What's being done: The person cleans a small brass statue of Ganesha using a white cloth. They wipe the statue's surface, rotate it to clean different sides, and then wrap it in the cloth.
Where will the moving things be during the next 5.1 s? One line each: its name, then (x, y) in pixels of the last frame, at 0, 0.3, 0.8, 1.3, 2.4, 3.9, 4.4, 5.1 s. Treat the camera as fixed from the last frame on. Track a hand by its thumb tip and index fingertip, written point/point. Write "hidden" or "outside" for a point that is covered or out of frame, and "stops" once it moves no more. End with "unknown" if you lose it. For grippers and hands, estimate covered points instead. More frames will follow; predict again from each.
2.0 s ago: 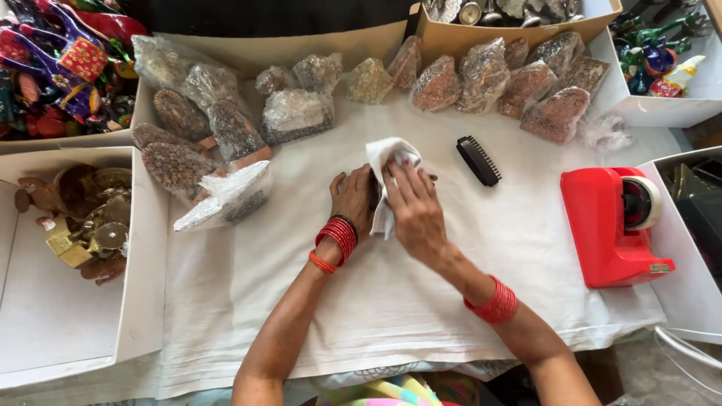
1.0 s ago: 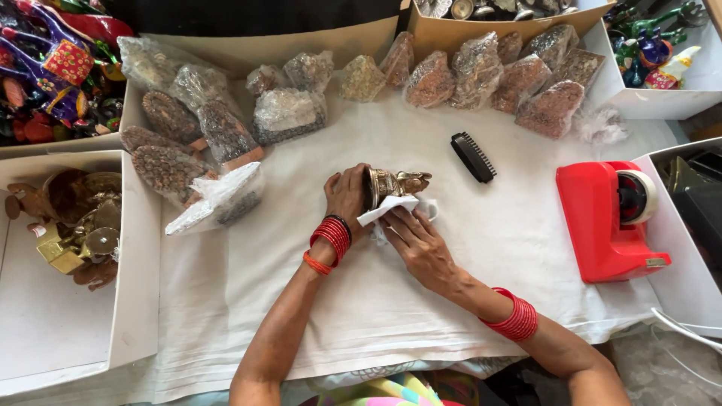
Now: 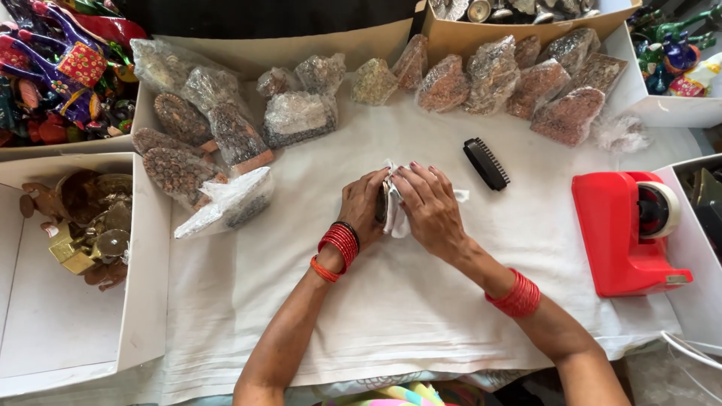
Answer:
white cleaning cloth: (400, 203) (411, 194) (424, 199) (401, 170) (403, 198) (416, 185) (421, 188) (412, 198)
right hand: (402, 201)/(396, 177) (414, 220)/(403, 203) (435, 233)/(419, 223) (405, 191)/(394, 163) (415, 195)/(407, 174) (423, 192)/(424, 186) (427, 197)/(427, 189) (422, 217)/(408, 201)

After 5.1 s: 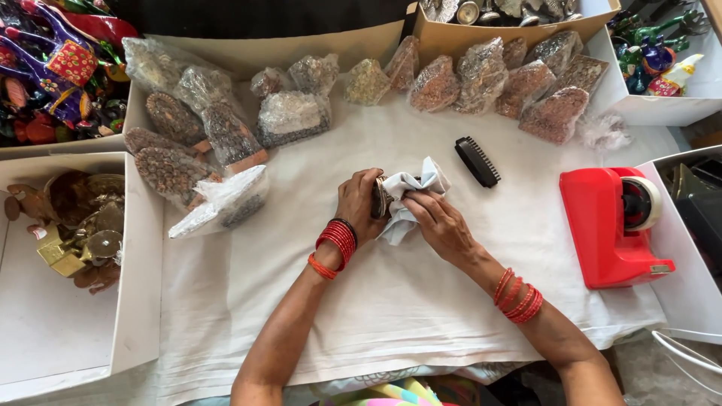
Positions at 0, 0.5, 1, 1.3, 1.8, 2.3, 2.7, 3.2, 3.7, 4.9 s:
small brass Ganesha statue: (393, 196) (398, 192) (400, 192) (399, 191) (396, 197) (392, 197) (393, 198) (393, 200) (397, 198) (409, 197)
white cleaning cloth: (411, 195) (414, 207) (411, 205) (459, 182) (458, 180) (424, 189) (426, 191) (426, 194) (439, 189) (425, 223)
left hand: (390, 214)/(380, 170) (392, 216)/(381, 169) (389, 213)/(380, 169) (397, 213)/(380, 168) (386, 194)/(370, 168) (385, 189)/(374, 161) (382, 188)/(375, 162) (381, 190)/(376, 164) (388, 199)/(371, 167) (387, 197)/(384, 174)
right hand: (420, 214)/(407, 198) (417, 203)/(423, 202) (419, 213)/(413, 207) (466, 180)/(479, 171) (468, 178)/(481, 167) (423, 217)/(412, 204) (422, 216)/(412, 208) (423, 219)/(411, 211) (456, 198)/(443, 188) (439, 203)/(437, 195)

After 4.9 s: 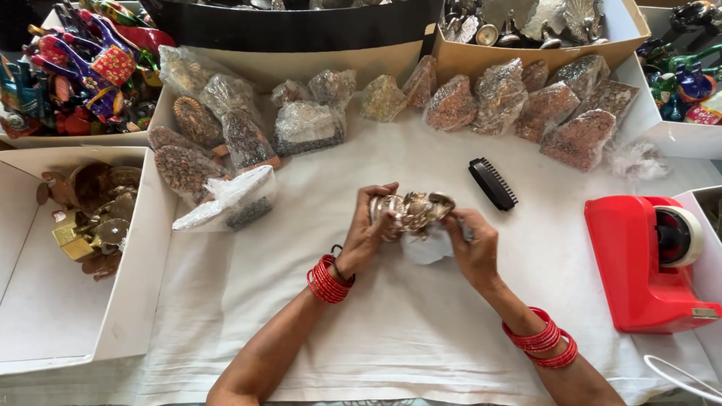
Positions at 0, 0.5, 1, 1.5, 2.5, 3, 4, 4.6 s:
small brass Ganesha statue: (412, 212) (409, 205) (406, 205) (407, 208) (406, 203) (407, 207) (408, 203) (407, 194)
white cleaning cloth: (429, 240) (441, 220) (430, 204) (428, 233) (423, 217) (422, 235) (420, 235) (420, 205)
left hand: (388, 210)/(388, 189) (413, 228)/(399, 190) (408, 230)/(399, 193) (400, 232)/(396, 201) (401, 227)/(399, 193) (394, 225)/(397, 189) (391, 226)/(397, 188) (396, 234)/(401, 187)
right hand: (443, 220)/(442, 212) (439, 218)/(442, 201) (421, 238)/(419, 212) (414, 253)/(412, 234) (429, 248)/(435, 224) (415, 258)/(403, 239) (425, 266)/(406, 245) (433, 234)/(411, 210)

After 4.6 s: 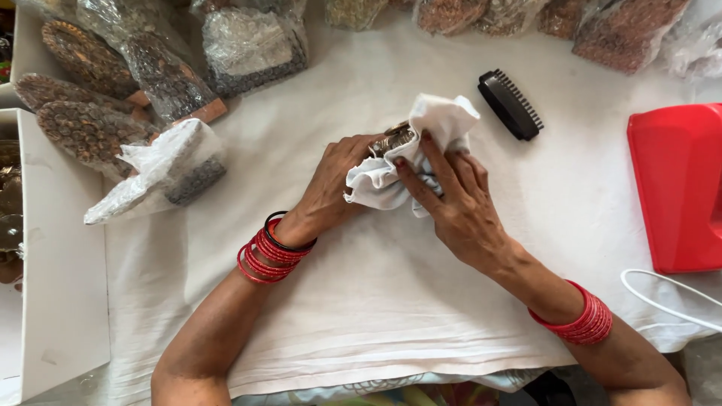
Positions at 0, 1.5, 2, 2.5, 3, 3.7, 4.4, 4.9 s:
small brass Ganesha statue: (395, 144) (400, 145) (382, 121) (381, 119) (370, 118) (380, 117) (376, 116) (383, 117)
white cleaning cloth: (413, 158) (464, 117) (460, 147) (437, 170) (387, 114) (392, 136) (387, 134) (430, 131)
left hand: (384, 197)/(385, 136) (391, 175)/(386, 128) (383, 150)/(370, 117) (385, 149)/(372, 122) (385, 146)/(365, 131) (390, 151)/(364, 130) (400, 163)/(367, 126) (398, 168)/(369, 122)
right hand: (431, 193)/(401, 167) (466, 153)/(466, 127) (491, 137)/(490, 129) (437, 189)/(440, 169) (405, 152)/(392, 125) (409, 148)/(391, 137) (414, 151)/(394, 138) (444, 129)/(428, 112)

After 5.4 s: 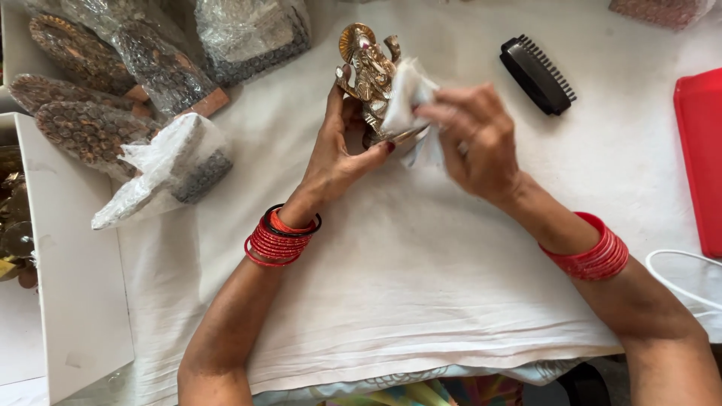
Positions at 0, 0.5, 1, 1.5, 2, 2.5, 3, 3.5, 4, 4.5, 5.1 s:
small brass Ganesha statue: (375, 86) (402, 132) (384, 103) (382, 85) (385, 89) (390, 88) (387, 91) (390, 91) (391, 90) (389, 89) (384, 86)
white cleaning cloth: (411, 104) (427, 81) (435, 103) (399, 99) (423, 114) (406, 118) (433, 134) (433, 133) (405, 136) (412, 134) (417, 127)
left hand: (388, 146)/(351, 61) (400, 168)/(364, 68) (369, 137)/(356, 96) (382, 151)/(354, 76) (388, 152)/(352, 75) (394, 155)/(356, 73) (394, 154)/(353, 74) (397, 155)/(354, 74) (399, 158)/(355, 71) (396, 155)/(355, 71) (396, 145)/(351, 70)
right hand: (441, 114)/(423, 103) (456, 102)/(441, 100) (457, 108)/(442, 102) (414, 129)/(401, 109) (442, 114)/(438, 118) (406, 155)/(391, 139) (438, 138)/(431, 131) (440, 132)/(433, 123) (416, 147)/(401, 126) (427, 142)/(423, 135) (412, 142)/(410, 115)

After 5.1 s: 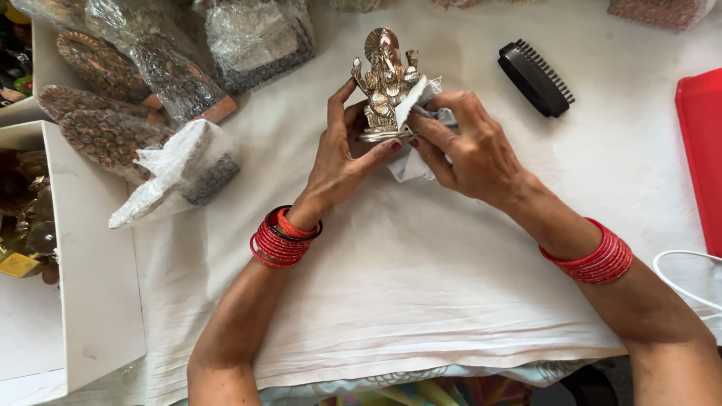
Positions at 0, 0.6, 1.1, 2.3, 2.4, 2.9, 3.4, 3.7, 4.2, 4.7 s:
small brass Ganesha statue: (386, 88) (404, 124) (408, 122) (383, 89) (371, 86) (386, 88) (387, 96) stops
white cleaning cloth: (417, 126) (435, 150) (430, 176) (421, 142) (422, 134) (402, 127) (399, 136) (392, 145) (409, 137) (390, 154)
left hand: (398, 144)/(355, 74) (409, 176)/(379, 83) (410, 165)/(388, 95) (386, 128)/(377, 100) (370, 114)/(369, 86) (376, 124)/(378, 100) (395, 164)/(383, 105) (399, 169)/(386, 108) (399, 164)/(382, 100) (392, 169)/(385, 106)
right hand: (413, 141)/(410, 115) (433, 141)/(436, 131) (429, 155)/(433, 153) (421, 145)/(420, 137) (428, 135)/(430, 132) (411, 152)/(391, 136) (403, 165)/(385, 143) (395, 158)/(385, 155) (422, 148)/(413, 141) (407, 166)/(383, 152)

